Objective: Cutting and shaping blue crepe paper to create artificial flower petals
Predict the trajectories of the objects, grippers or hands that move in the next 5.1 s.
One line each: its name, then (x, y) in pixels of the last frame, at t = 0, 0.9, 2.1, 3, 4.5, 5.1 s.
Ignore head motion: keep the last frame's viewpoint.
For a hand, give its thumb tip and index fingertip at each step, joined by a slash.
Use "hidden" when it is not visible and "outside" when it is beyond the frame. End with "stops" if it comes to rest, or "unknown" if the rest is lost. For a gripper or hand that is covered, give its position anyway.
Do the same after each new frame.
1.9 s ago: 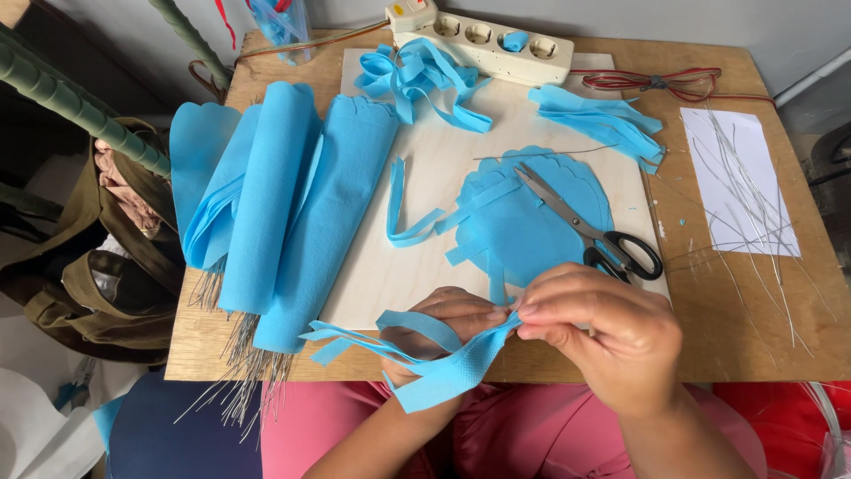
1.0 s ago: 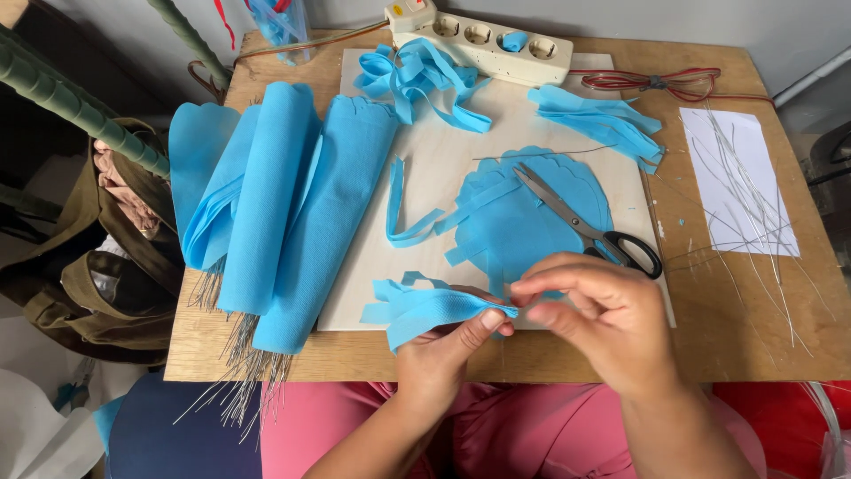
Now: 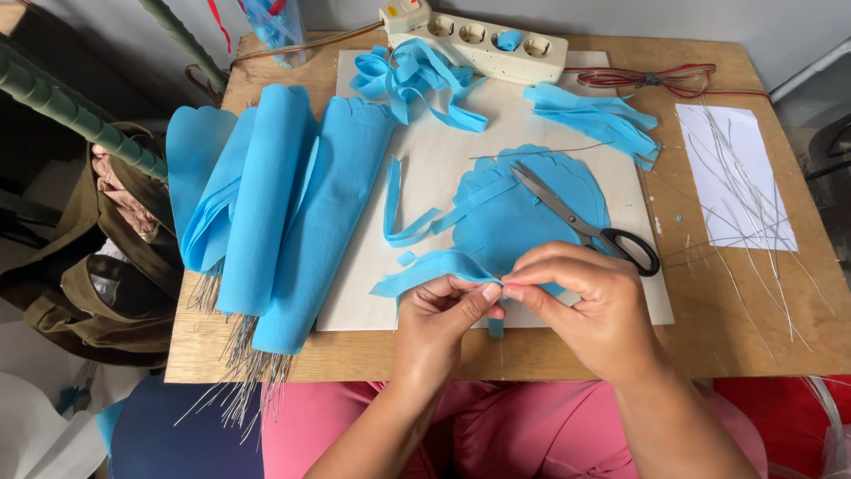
black-handled scissors: (584, 229) (603, 237) (681, 208) (670, 211) (704, 225) (594, 237)
bunch of blue paper strips: (439, 269) (487, 161) (574, 340) (549, 333) (553, 285) (535, 261)
left hand: (495, 292)/(494, 290) (540, 185)/(540, 188) (607, 258)/(629, 258) (605, 251)/(615, 264) (598, 255)/(598, 248) (568, 189)/(566, 185)
right hand: (507, 288)/(507, 284) (630, 281)/(630, 257) (619, 261)/(629, 220) (626, 244)/(627, 219) (606, 247)/(646, 223) (544, 292)/(561, 239)

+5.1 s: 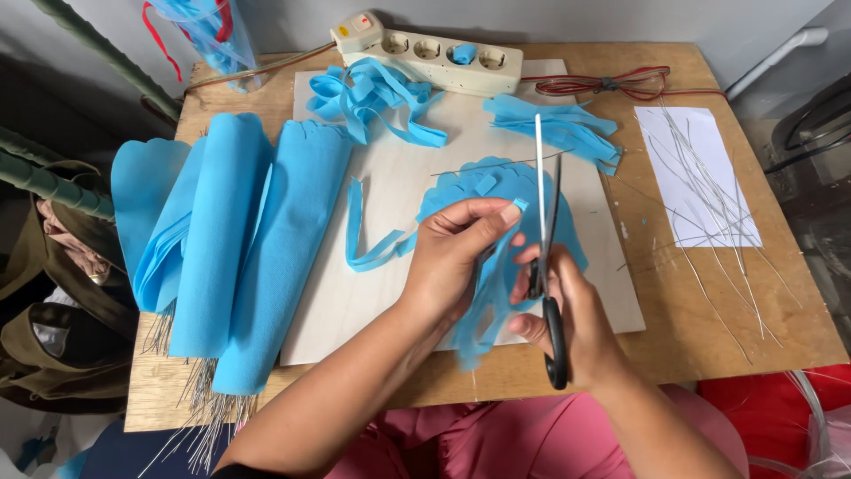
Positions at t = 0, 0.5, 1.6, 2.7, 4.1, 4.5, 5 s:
black-handled scissors: (547, 259) (536, 260) (533, 260) (537, 267) (548, 272) (546, 273) (638, 236)
bunch of blue paper strips: (492, 286) (500, 282) (489, 300) (469, 306) (457, 302) (458, 303) (509, 293)
left hand: (519, 211)/(518, 206) (531, 220)/(524, 215) (529, 227)/(523, 222) (514, 228)/(513, 225) (515, 247)/(521, 242) (517, 244)/(519, 242) (532, 247)/(544, 246)
right hand: (504, 317)/(521, 259) (498, 308)/(510, 247) (502, 301)/(509, 280) (517, 303)/(520, 288) (534, 324)/(546, 305) (526, 331)/(536, 296) (570, 277)/(592, 241)

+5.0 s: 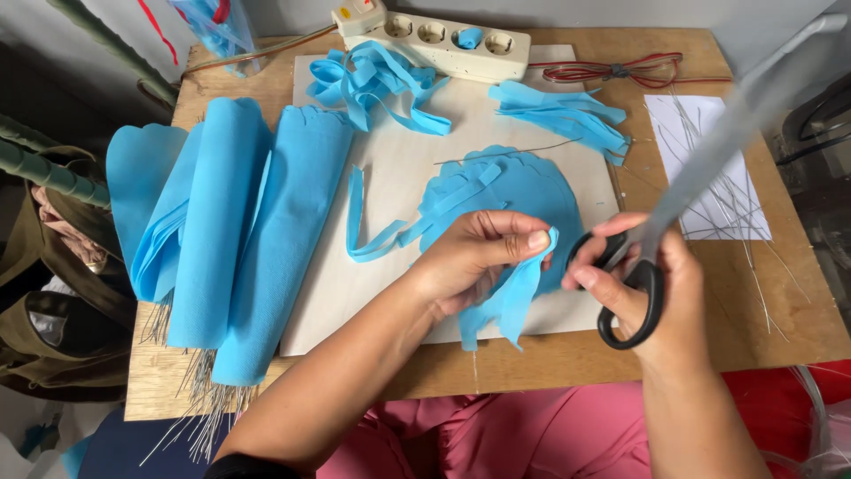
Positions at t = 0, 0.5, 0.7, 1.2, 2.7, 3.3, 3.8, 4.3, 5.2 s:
black-handled scissors: (652, 229) (654, 230) (652, 224) (654, 217) (542, 260) (538, 262) (539, 260) (542, 259) (555, 275)
bunch of blue paper strips: (516, 286) (534, 289) (537, 289) (531, 286) (505, 235) (502, 237) (489, 232) (494, 244) (488, 239)
left hand: (540, 239)/(552, 238) (556, 253)/(554, 247) (561, 254)/(559, 246) (559, 253)/(560, 242) (532, 216)/(524, 230) (527, 223)/(521, 228) (517, 217)/(515, 218) (525, 213)/(522, 224) (523, 240)/(522, 239)
right hand: (579, 270)/(602, 233) (558, 276)/(599, 233) (564, 267)/(600, 227) (568, 260)/(606, 220) (522, 326)/(510, 241) (509, 314)/(504, 260) (515, 314)/(520, 288) (510, 312)/(515, 282) (544, 342)/(532, 299)

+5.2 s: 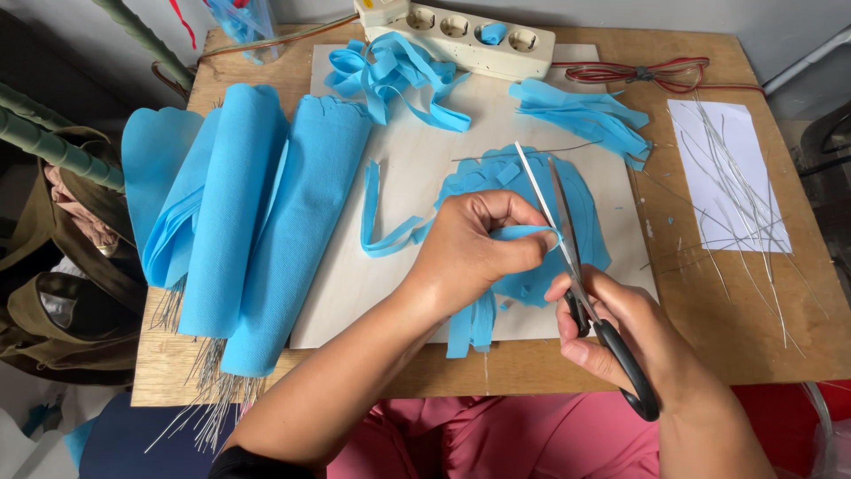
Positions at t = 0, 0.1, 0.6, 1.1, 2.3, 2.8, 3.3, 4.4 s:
black-handled scissors: (577, 279) (576, 280) (576, 277) (578, 278) (588, 288) (671, 238) (654, 216) (531, 52)
bunch of blue paper strips: (512, 239) (513, 240) (515, 241) (516, 240) (514, 255) (528, 280) (510, 312) (612, 116)
left hand: (548, 242)/(548, 241) (550, 246)/(546, 241) (550, 248)/(546, 243) (548, 247)/(549, 240) (554, 260)/(547, 259) (567, 278)/(562, 281) (581, 282)/(564, 298) (434, 119)/(457, 141)
right hand: (563, 347)/(552, 303) (559, 350)/(553, 303) (559, 342)/(559, 304) (561, 334)/(565, 304) (579, 353)/(600, 324) (576, 306)/(610, 250) (573, 277)/(602, 233) (545, 86)/(541, 65)

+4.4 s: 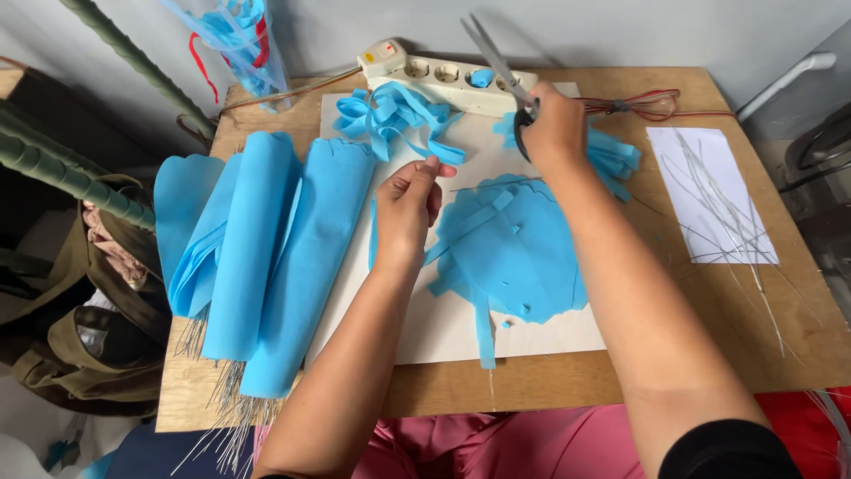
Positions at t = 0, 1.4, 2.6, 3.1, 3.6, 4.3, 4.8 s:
black-handled scissors: (519, 93) (595, 229) stops
single blue paper strip: (469, 225) (476, 211) (503, 196) (512, 222) (504, 235) (506, 202) (494, 224)
single blue paper strip: (484, 330) (478, 326) (528, 192) (512, 236) (504, 242) (506, 200) (487, 257)
left hand: (433, 157)/(454, 174) (496, 196)/(493, 204) (476, 180)/(508, 172) (542, 228)/(529, 209) (506, 199)/(509, 198) (509, 204)/(517, 196) (506, 201)/(516, 221)
right hand: (533, 122)/(528, 105) (493, 355)/(501, 361) (546, 198)/(556, 191) (526, 219)/(540, 188) (510, 211)/(523, 196) (520, 207)/(521, 215) (512, 204)/(531, 184)

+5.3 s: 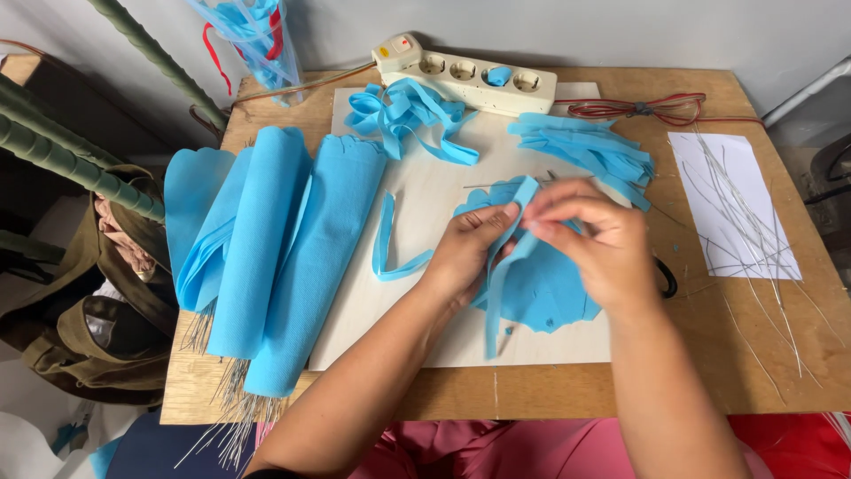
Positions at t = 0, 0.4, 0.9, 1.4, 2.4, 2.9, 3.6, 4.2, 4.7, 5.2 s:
single blue paper strip: (509, 233) (513, 233) (525, 259) (526, 236) (434, 203) (417, 197) (285, 185) (366, 201) (377, 204) (407, 211)
single blue paper strip: (497, 282) (524, 279) (522, 265) (526, 238) (436, 216) (422, 210) (289, 193) (367, 212) (377, 214) (405, 218)
single blue paper strip: hidden hidden hidden hidden hidden hidden hidden (492, 259) (483, 257) (489, 305)
left hand: (516, 208)/(527, 214) (527, 208)/(536, 203) (544, 228)/(560, 211) (554, 235)/(564, 214) (428, 152)/(441, 152) (401, 148)/(411, 143) (256, 150)/(275, 146) (368, 143)/(383, 147) (376, 146)/(386, 151) (411, 169)/(422, 168)
right hand: (528, 225)/(532, 223) (541, 221)/(541, 218) (553, 211)/(562, 184) (550, 209)/(559, 204) (502, 246)/(501, 237) (452, 294)/(454, 286) (461, 255)/(448, 240) (573, 306)/(599, 318) (438, 224)/(427, 214) (475, 263)/(473, 260)

